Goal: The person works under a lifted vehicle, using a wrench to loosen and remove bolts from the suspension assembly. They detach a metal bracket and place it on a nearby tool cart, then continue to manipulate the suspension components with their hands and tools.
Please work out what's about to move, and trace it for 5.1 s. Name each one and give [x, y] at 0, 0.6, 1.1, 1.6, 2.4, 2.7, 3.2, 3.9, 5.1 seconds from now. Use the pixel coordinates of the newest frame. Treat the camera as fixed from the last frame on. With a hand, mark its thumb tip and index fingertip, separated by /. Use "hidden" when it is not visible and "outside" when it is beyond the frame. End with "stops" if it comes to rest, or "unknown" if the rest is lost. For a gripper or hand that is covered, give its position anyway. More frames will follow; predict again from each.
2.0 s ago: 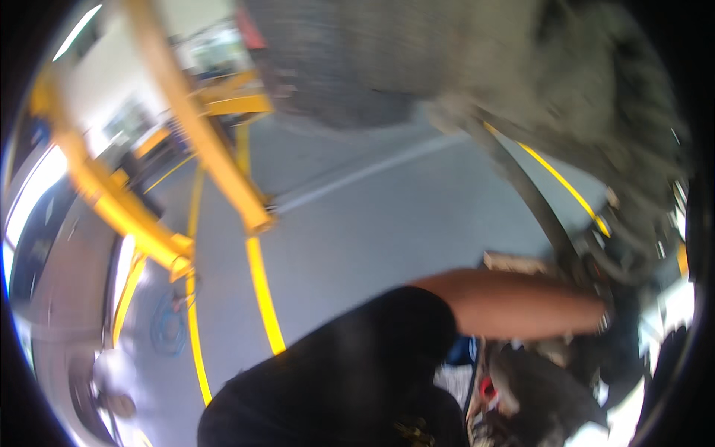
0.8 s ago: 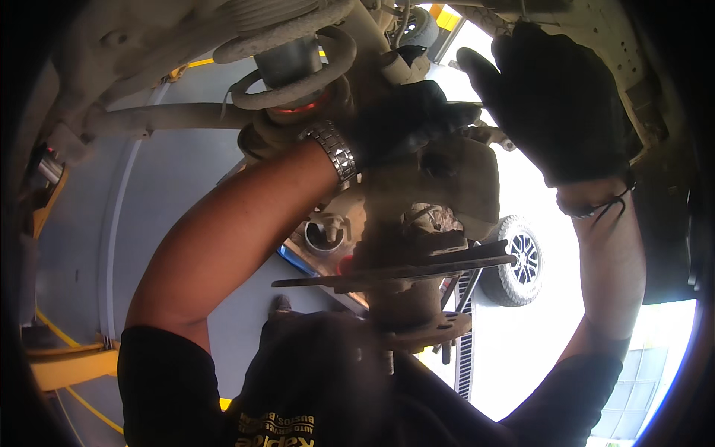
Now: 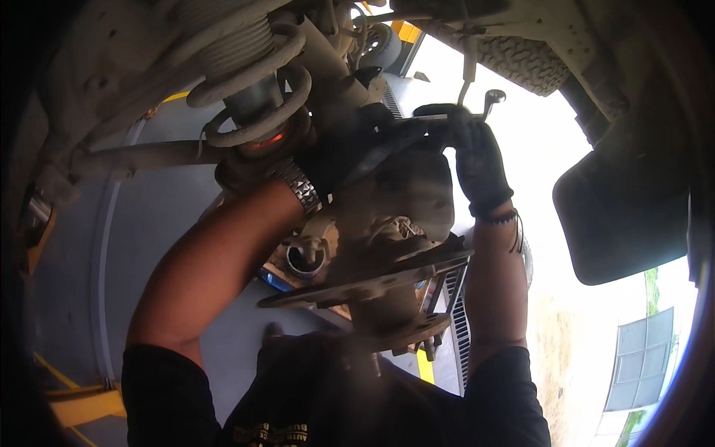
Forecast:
offset ring wrench: [452, 115] [464, 104] [468, 106] [474, 90] hidden hidden hidden hidden [422, 118]
left hand: [408, 137]/[406, 132] [414, 128]/[401, 127] [415, 132]/[410, 126] [511, 112]/[509, 82] [522, 124]/[514, 112] [524, 145]/[517, 129] [522, 127]/[509, 112] [538, 115]/[527, 108] [402, 160]/[393, 124]
right hand: [425, 144]/[432, 109] [426, 127]/[431, 96] [429, 118]/[427, 103] [424, 123]/[422, 107] unknown

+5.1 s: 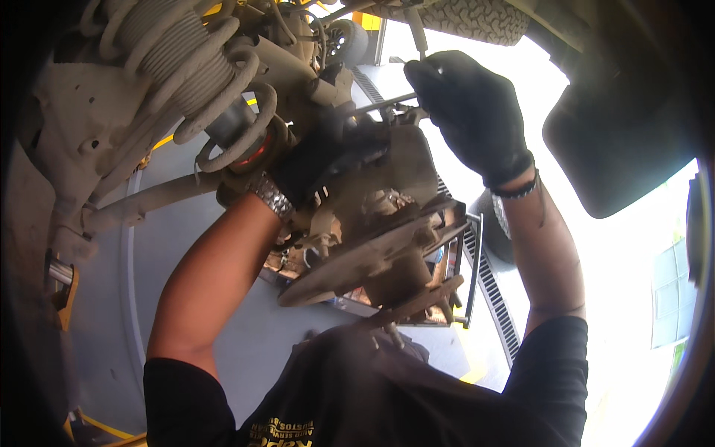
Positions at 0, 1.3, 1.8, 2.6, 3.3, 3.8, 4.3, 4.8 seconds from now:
offset ring wrench: [389, 103] [393, 105] [388, 104] [369, 110] [390, 119] [390, 99] [392, 71] [432, 211]
dusty metal brake caliper: [393, 162] [397, 158] [396, 160] [399, 159] [412, 178] [396, 163] [386, 167] [398, 178]
left hand: [385, 145]/[371, 114] [382, 162]/[356, 122] [393, 162]/[370, 111] [395, 162]/[396, 152] [388, 169]/[391, 139] [396, 169]/[389, 132] [389, 161]/[384, 148] [358, 142]/[360, 134]
right hand: [427, 87]/[421, 74] [450, 89]/[441, 88] [423, 64]/[420, 56] [396, 70]/[430, 71] [380, 86]/[402, 71] [420, 77]/[409, 80] [426, 64]/[412, 66] [481, 250]/[478, 249]

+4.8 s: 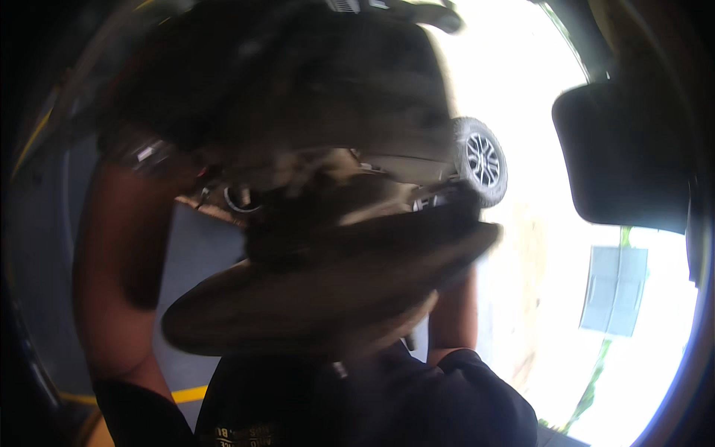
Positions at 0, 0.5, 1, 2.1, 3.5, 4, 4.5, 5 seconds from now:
offset ring wrench: [405, 131] [400, 212] hidden hidden hidden hidden [399, 217] [399, 217]
dusty metal brake caliper: [363, 95] [287, 115] [342, 114] [376, 60] [319, 17] [318, 28] [284, 18] [237, 26]
left hand: [298, 27]/[306, 16] [252, 62]/[277, 19] [264, 147]/[259, 73] [299, 111]/[302, 29] [227, 33]/[234, 107] [248, 62]/[257, 105] [167, 102]/[205, 97] [127, 113]/[157, 111]
right hand: [446, 204]/[443, 201] [389, 227]/[394, 223] [439, 146]/[396, 55] [439, 45]/[404, 23] outside outside [493, 146]/[484, 137] [397, 173]/[400, 158]

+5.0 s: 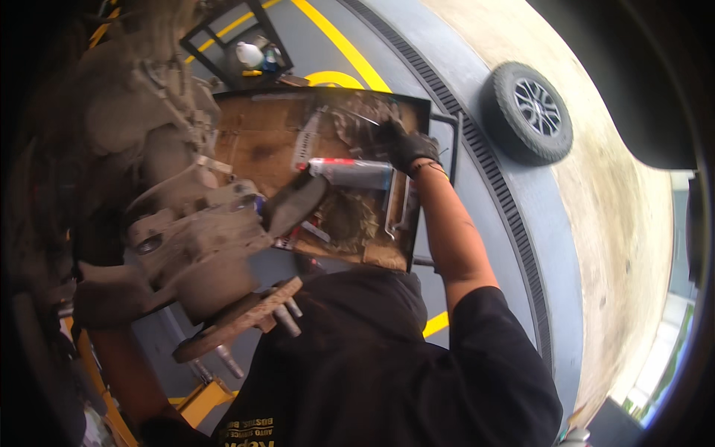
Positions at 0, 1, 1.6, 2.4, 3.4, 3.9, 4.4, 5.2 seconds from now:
dusty metal brake caliper: [128, 112] [131, 110] [128, 112] [133, 114] [114, 156] [123, 153] [123, 155] [110, 156]
brake piston spreader with T-handle: [382, 134] [397, 134] [411, 133] [406, 100] [266, 37] hidden hidden hidden
dusty brake actuator housing with cable: [92, 87] [92, 87] [92, 87] [92, 87] [219, 8] [151, 58] [136, 65] hidden
left hand: [87, 211]/[109, 195] [88, 192]/[119, 177] [80, 127]/[93, 84] [77, 144]/[78, 112] [68, 158]/[69, 132] [74, 168]/[69, 128] [71, 176]/[65, 136] [60, 171]/[59, 130]
right hand: [395, 144]/[396, 126] [412, 154]/[418, 137] [434, 163]/[432, 151] [417, 131]/[418, 117] [247, 47]/[252, 31] [152, 88]/[147, 70] [157, 66]/[154, 58] [105, 89]/[107, 75]

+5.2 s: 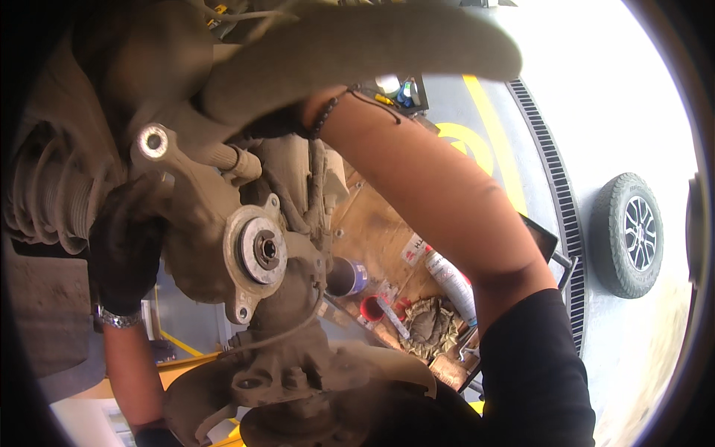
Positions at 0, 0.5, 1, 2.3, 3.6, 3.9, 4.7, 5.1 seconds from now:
dusty metal brake caliper: [214, 235] [210, 245] [209, 240] [199, 246] [208, 260] [219, 265] [200, 239] [192, 279]
brake piston spreader with T-handle: hidden hidden hidden hidden [536, 235] [550, 264] [556, 306] [128, 309]
left hand: [149, 231]/[145, 187] [152, 234]/[146, 193] [153, 232]/[147, 191] [179, 237]/[158, 202] [147, 224]/[137, 188] [169, 226]/[156, 190] [176, 215]/[183, 167] [136, 212]/[158, 187]
right hand: [209, 146]/[214, 115] [224, 127]/[204, 78] [306, 31]/[314, 34] [271, 146]/[256, 78] [532, 226]/[529, 219] [533, 267]/[536, 252] [562, 333]/[563, 328] [118, 367]/[121, 292]

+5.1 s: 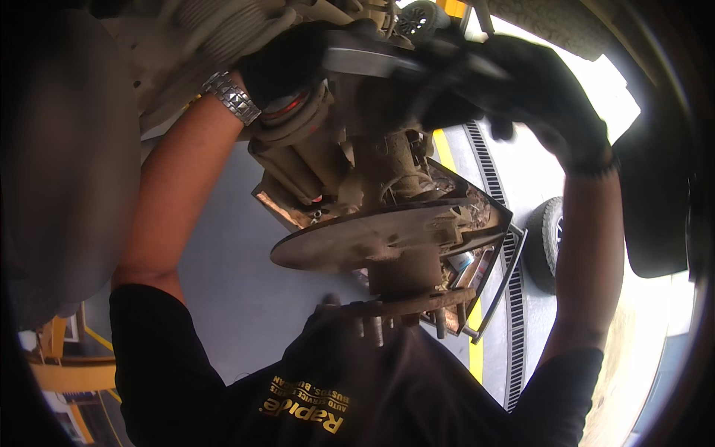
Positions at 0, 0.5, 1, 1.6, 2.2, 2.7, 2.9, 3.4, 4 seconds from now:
dusty metal brake caliper: [408, 106] [415, 103] [417, 105] [427, 105] [442, 110] stops
brake piston spreader with T-handle: [430, 76] [386, 61] [352, 87] [376, 65] [373, 70] [364, 73] [368, 75] [369, 74] [359, 80]
left hand: [327, 52]/[348, 52] [341, 79]/[356, 54] [337, 119]/[342, 59] [353, 92]/[373, 66] [327, 75]/[343, 64] [267, 84]/[264, 47] [298, 73]/[292, 30] [289, 67]/[309, 16] [285, 53]/[285, 9]
right hand: [482, 84]/[459, 66] [455, 66]/[432, 60] [391, 78]/[383, 55] [427, 60]/[414, 54] [425, 64]/[413, 37] [426, 72]/[401, 45] [410, 69]/[398, 49] [407, 53]/[388, 53] [400, 60]/[396, 62]

